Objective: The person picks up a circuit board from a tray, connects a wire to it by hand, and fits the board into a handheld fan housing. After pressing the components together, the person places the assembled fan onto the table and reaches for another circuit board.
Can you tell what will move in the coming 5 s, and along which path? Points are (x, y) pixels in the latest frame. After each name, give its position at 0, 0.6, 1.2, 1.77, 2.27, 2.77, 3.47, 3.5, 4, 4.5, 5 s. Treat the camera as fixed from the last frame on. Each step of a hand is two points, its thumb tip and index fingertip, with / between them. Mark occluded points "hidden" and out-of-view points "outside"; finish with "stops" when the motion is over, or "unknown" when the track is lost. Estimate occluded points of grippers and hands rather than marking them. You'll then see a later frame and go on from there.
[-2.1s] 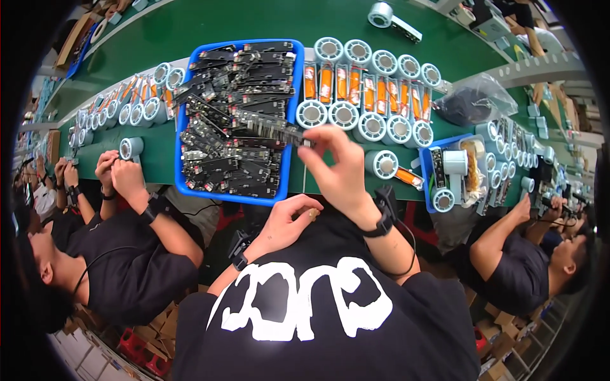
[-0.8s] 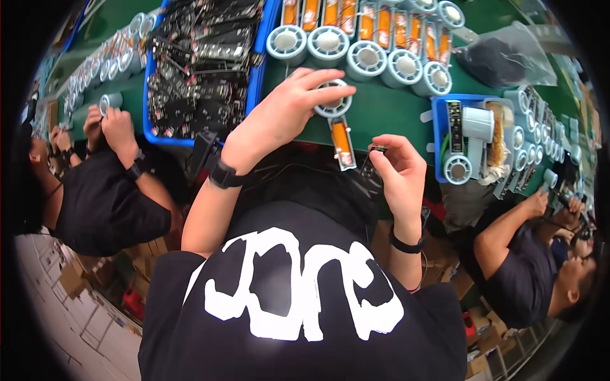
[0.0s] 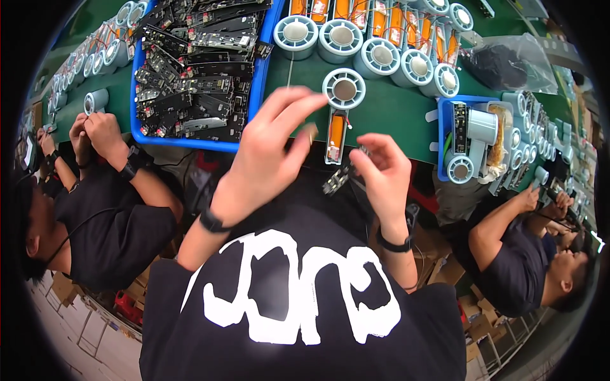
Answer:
black circuit board: (343, 175) (299, 158) (309, 137) (310, 138) (311, 141) (310, 134) (306, 146) (306, 146) (310, 125) (315, 122) hidden
left hand: (309, 135)/(336, 101) (323, 169)/(322, 148) (327, 138)/(329, 145) (329, 138)/(332, 146) (329, 135)/(337, 144) (337, 138)/(336, 145) (308, 127)/(328, 117) (308, 126)/(327, 115) (310, 128)/(320, 112) (312, 127)/(319, 111) (324, 134)/(329, 121)
right hand: (352, 153)/(354, 140) (338, 147)/(340, 142) (344, 148)/(345, 140) (344, 150)/(348, 140) (347, 144)/(346, 134) (346, 123)/(348, 111) (329, 122)/(329, 111) (329, 121)/(329, 112) (327, 124)/(331, 119) (327, 124)/(327, 112) (341, 134)/(335, 124)

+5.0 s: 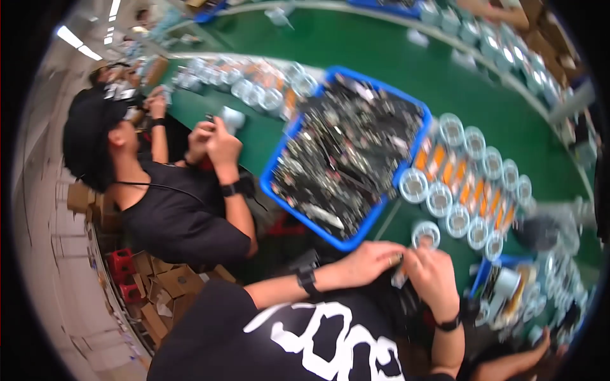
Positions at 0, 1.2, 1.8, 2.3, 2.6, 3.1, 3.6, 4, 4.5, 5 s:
left hand: (397, 259)/(403, 251) (391, 257)/(398, 249) (393, 250)/(400, 251) (394, 251)/(400, 250) (391, 249)/(401, 245) (394, 251)/(403, 240) (394, 244)/(405, 239) (396, 243)/(403, 245) (395, 250)/(401, 254) (396, 252)/(401, 256)
right hand: (409, 264)/(408, 256) (407, 263)/(408, 256) (410, 257)/(412, 255) (409, 260)/(409, 257) (406, 254)/(410, 251) (402, 254)/(411, 253) (408, 251)/(415, 249) (413, 246)/(413, 241) (415, 253)/(418, 255) (411, 257)/(414, 256)

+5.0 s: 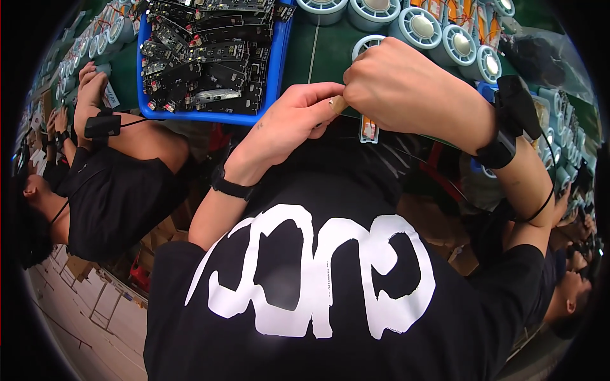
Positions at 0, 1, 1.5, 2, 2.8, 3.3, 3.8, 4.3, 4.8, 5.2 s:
black circuit board: hidden (357, 103) (347, 98) (343, 102) (351, 110) (358, 133) (360, 137) (356, 134) (367, 132) (414, 123)
left hand: (345, 98)/(358, 102) (346, 106)/(358, 91) (342, 95)/(349, 82) (338, 95)/(346, 89) (345, 116)/(353, 95) (351, 141)/(357, 115) (350, 141)/(360, 117) (350, 143)/(350, 122) (358, 133)/(366, 115) (364, 121)/(388, 93)
right hand: (374, 99)/(377, 96) (371, 112)/(373, 94) (375, 107)/(364, 92) (369, 114)/(367, 92) (372, 123)/(375, 98) (370, 136)/(378, 102) (356, 151)/(376, 118) (357, 162)/(374, 137) (372, 154)/(377, 136) (424, 125)/(408, 105)

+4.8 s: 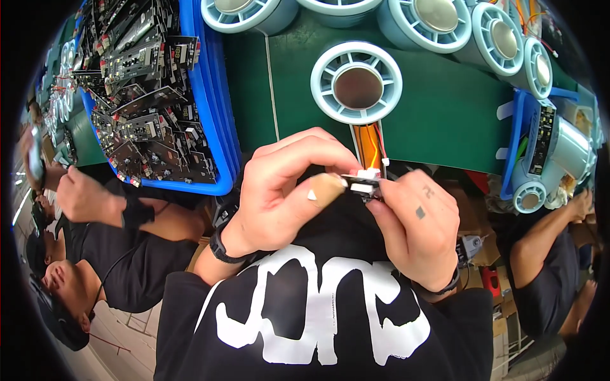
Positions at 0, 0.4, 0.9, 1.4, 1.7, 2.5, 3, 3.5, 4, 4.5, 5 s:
black circuit board: (361, 186) (429, 163) (421, 149) (411, 155) (403, 152) (416, 152) (414, 165) (407, 153) (436, 141) (424, 148) (417, 155)
left hand: (343, 201)/(356, 167) (356, 169)/(386, 135) (364, 147)/(407, 113) (369, 150)/(389, 133) (358, 153)/(372, 135) (371, 158)/(388, 141) (362, 157)/(380, 143) (341, 159)/(353, 141) (352, 161)/(376, 155) (364, 144)/(376, 134) (384, 152)/(378, 138)
right hand: (372, 202)/(376, 185) (442, 168)/(419, 134) (434, 155)/(409, 124) (423, 160)/(400, 142) (420, 158)/(397, 143) (430, 161)/(414, 150) (417, 179)/(396, 149) (415, 181)/(414, 124) (449, 154)/(424, 109) (435, 164)/(414, 121) (414, 171)/(408, 120)

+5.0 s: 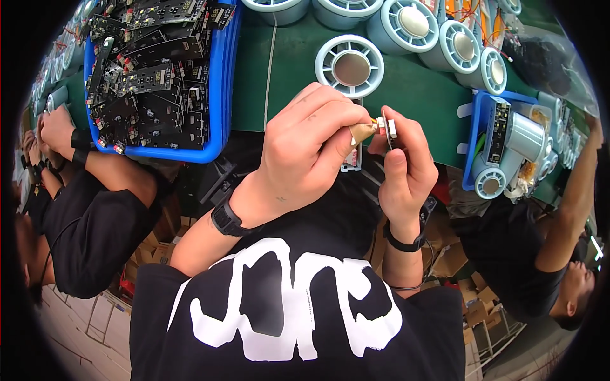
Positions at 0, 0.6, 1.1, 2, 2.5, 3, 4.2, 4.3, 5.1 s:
black circuit board: (390, 135) (388, 144) (387, 152) (392, 144) (398, 151) (398, 146) (382, 135) (380, 135) (392, 136)
left hand: (364, 128)/(359, 117) (358, 140)/(366, 133) (364, 148)/(375, 132) (353, 146)/(364, 131) (353, 146)/(367, 135) (360, 146)/(371, 136) (360, 136)/(360, 131) (361, 136)/(360, 131) (351, 139)/(363, 130)
right hand: (387, 147)/(383, 109) (377, 149)/(381, 118) (376, 163)/(372, 131) (402, 159)/(380, 113) (366, 151)/(384, 115) (391, 157)/(400, 125) (378, 145)/(386, 118) (377, 146)/(386, 119) (390, 148)/(393, 121)

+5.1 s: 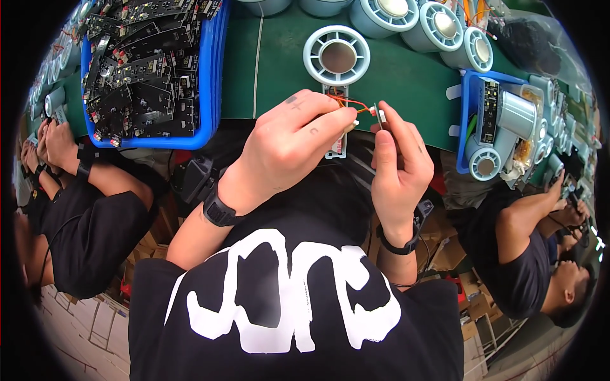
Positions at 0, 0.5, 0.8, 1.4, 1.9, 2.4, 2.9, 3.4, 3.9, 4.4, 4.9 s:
black circuit board: (380, 118) (372, 120) (369, 119) (364, 118) (362, 126) (374, 118) (365, 133) (357, 111) (357, 124) (341, 118) (348, 118)
left hand: (338, 122)/(349, 112) (348, 118)/(355, 111) (347, 116)/(352, 112) (346, 118)/(345, 113) (337, 121)/(351, 113) (334, 120)/(343, 94) (325, 111)/(337, 89) (326, 95)/(326, 81) (324, 116)/(337, 90) (323, 111)/(323, 84) (323, 105)/(327, 84)
right hand: (379, 131)/(380, 104) (368, 132)/(375, 103) (364, 129)/(372, 101) (362, 130)/(365, 103) (371, 134)/(364, 108) (379, 129)/(368, 101) (372, 126)/(358, 99) (359, 119)/(354, 92) (354, 122)/(359, 94) (339, 125)/(340, 91) (340, 117)/(359, 88)

